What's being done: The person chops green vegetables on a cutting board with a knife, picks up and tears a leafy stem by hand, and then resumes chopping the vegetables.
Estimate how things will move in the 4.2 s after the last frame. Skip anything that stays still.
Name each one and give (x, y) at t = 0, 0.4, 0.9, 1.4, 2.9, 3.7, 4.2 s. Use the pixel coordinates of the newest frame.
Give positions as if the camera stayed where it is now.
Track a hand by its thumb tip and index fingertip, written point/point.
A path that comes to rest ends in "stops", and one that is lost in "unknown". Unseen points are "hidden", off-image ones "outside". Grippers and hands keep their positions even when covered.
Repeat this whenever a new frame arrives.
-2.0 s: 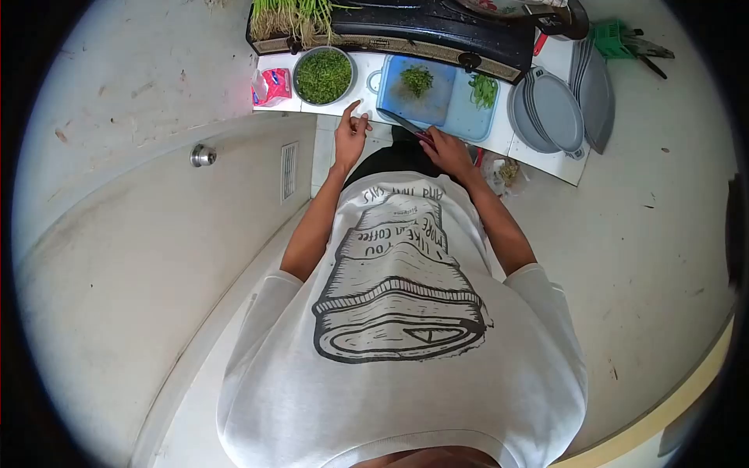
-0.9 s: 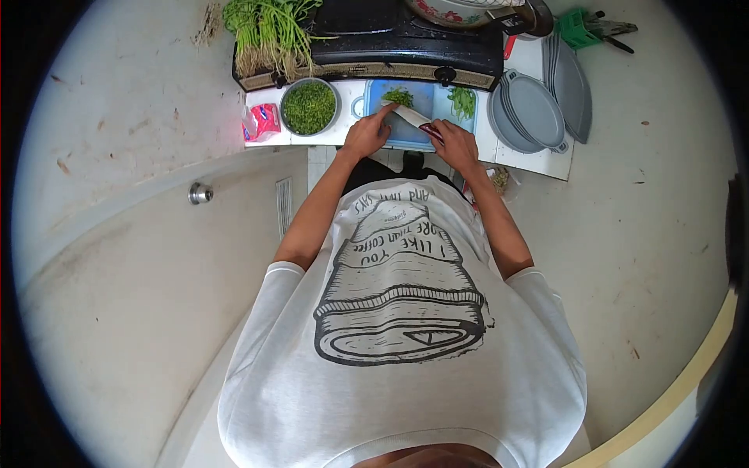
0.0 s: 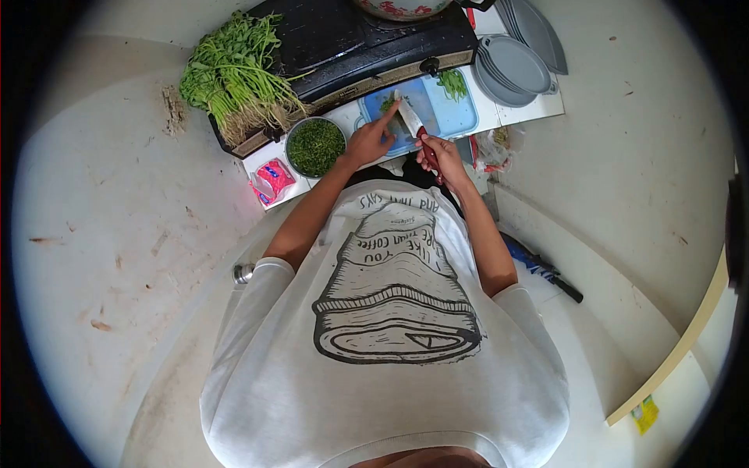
kitchen knife with red handle: (415, 125) (419, 134) (417, 130) (425, 125) (433, 128) (486, 118) (485, 113)
left hand: (391, 139)/(400, 102) (392, 137)/(404, 103) (384, 124)/(393, 89) (384, 129)/(392, 95) (403, 137)/(411, 105) (457, 112)/(450, 95) (463, 108)/(453, 92)
right hand: (426, 136)/(417, 146) (427, 143)/(417, 152) (428, 143)/(421, 153) (440, 139)/(432, 150) (447, 138)/(443, 149) (493, 130)/(491, 138) (494, 126)/(492, 132)

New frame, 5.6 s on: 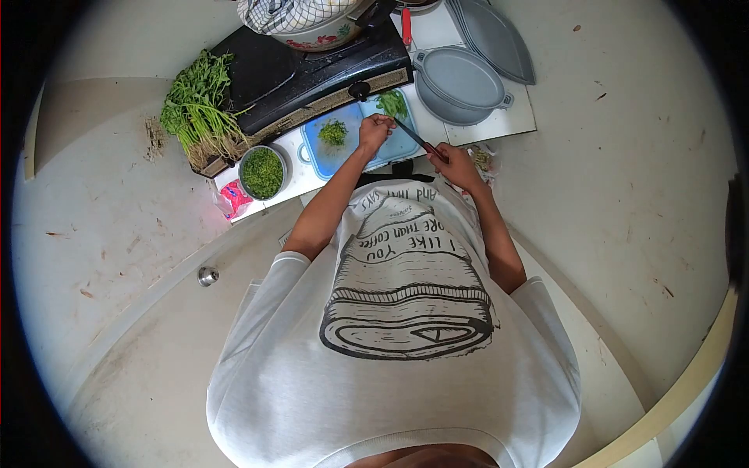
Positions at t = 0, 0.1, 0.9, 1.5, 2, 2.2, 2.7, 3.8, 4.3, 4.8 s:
kitchen knife with red handle: (420, 140) (420, 140) (417, 140) (416, 141) (405, 145) (391, 149) (373, 136) hidden (372, 136) (372, 136)
leafy green stem: (392, 112) (392, 112) (389, 114) (384, 117) (376, 120) (353, 132) (316, 166) (297, 135) (293, 143) (282, 155)
left hand: (391, 120)/(393, 121) (391, 120)/(393, 122) (388, 125)/(390, 126) (385, 128)/(386, 128) (377, 135)/(376, 133) (355, 144)/(355, 142) (320, 174)/(320, 172) (295, 144)/(296, 141) (293, 155)/(297, 153) (286, 159)/(291, 156)
right hand: (430, 157)/(435, 158) (430, 157)/(435, 159) (425, 156)/(430, 160) (426, 157)/(429, 162) (413, 159)/(418, 163) (403, 162)/(409, 164) (386, 154)/(389, 146) (308, 140)/(311, 137) (299, 158)/(301, 153) (295, 168)/(296, 156)

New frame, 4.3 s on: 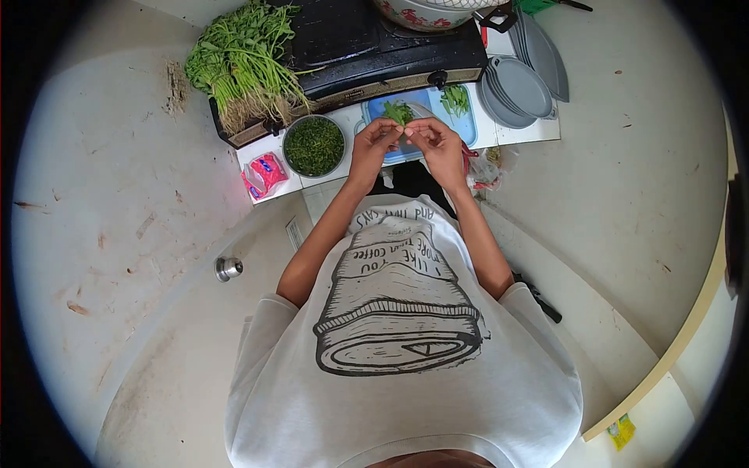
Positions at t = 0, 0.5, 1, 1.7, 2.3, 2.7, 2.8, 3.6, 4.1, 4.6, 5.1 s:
leafy green stem: (399, 116) (387, 126) (384, 122) (393, 122) (412, 118) (431, 106) (436, 106) (460, 113) (452, 114) (450, 137) (390, 157)
left hand: (399, 129)/(399, 127) (393, 131)/(394, 129) (393, 131)/(393, 126) (370, 119)/(371, 116) (417, 128)/(414, 116) (428, 114)/(428, 111) (433, 113)/(433, 111) (462, 118)/(461, 114) (429, 118)/(423, 110) (453, 140)/(449, 137) (396, 152)/(395, 152)
right hand: (407, 132)/(407, 128) (406, 142)/(407, 130) (405, 139)/(404, 129) (416, 129)/(414, 123) (425, 123)/(422, 116) (448, 114)/(446, 104) (452, 112)/(451, 103) (474, 113)/(471, 108) (485, 108)/(483, 101) (463, 132)/(460, 127) (452, 140)/(451, 122)

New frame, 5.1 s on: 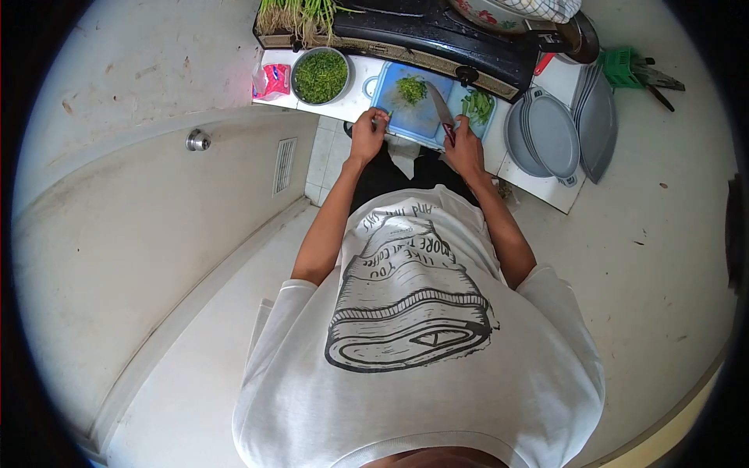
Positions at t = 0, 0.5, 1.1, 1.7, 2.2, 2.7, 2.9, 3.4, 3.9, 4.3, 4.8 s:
kitchen knife with red handle: (445, 113) (446, 119) (416, 122) (413, 125) stops
leafy green stem: (378, 121) (390, 106) (390, 112) stops
right hand: (448, 140)/(457, 123) (450, 143)/(456, 127) (422, 141)/(431, 136) (421, 141)/(432, 137) (415, 132)/(425, 133) (420, 137)/(431, 136) (418, 137)/(429, 135) (418, 136)/(429, 138) (412, 137)/(423, 136) stops

